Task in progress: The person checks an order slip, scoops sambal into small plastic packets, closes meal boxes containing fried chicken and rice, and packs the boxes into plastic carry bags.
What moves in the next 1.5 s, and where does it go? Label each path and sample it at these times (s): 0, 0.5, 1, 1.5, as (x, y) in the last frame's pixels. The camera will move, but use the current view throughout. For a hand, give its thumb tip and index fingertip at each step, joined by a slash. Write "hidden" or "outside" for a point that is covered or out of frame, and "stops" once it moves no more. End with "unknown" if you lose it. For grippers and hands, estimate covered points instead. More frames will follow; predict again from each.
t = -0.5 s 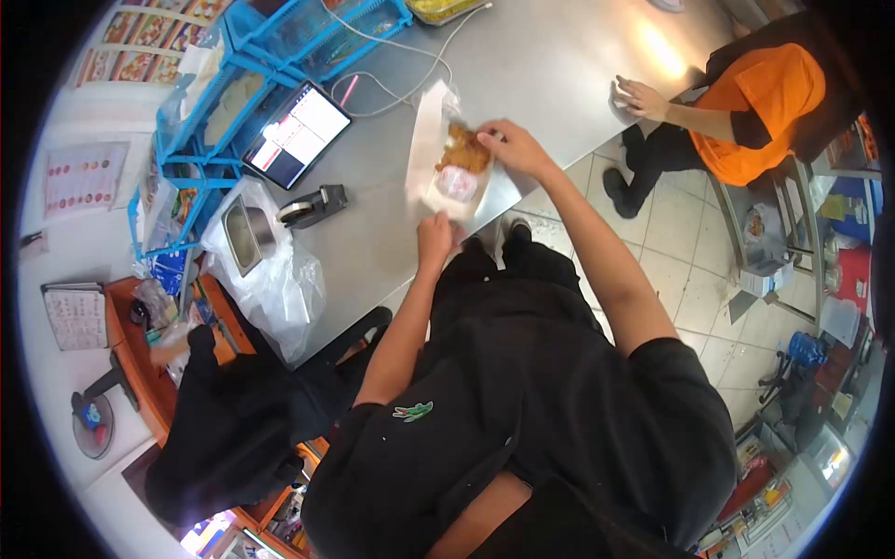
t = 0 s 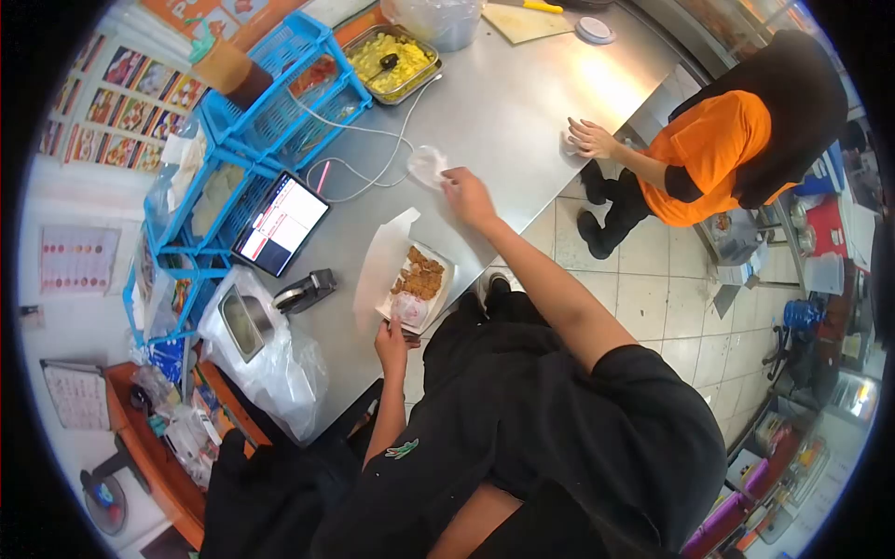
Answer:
white meal box with fried chicken and rice: (414, 288) (440, 220) (477, 135) (486, 73)
small clear plastic packet: (427, 166) (561, 222) (645, 224) (644, 191)
left hand: (392, 316)/(402, 321) (406, 243)/(414, 251) (445, 153)/(455, 164) (462, 82)/(471, 94)
right hand: (442, 185)/(445, 174) (580, 229)/(577, 228) (654, 222)/(652, 220) (658, 200)/(654, 197)

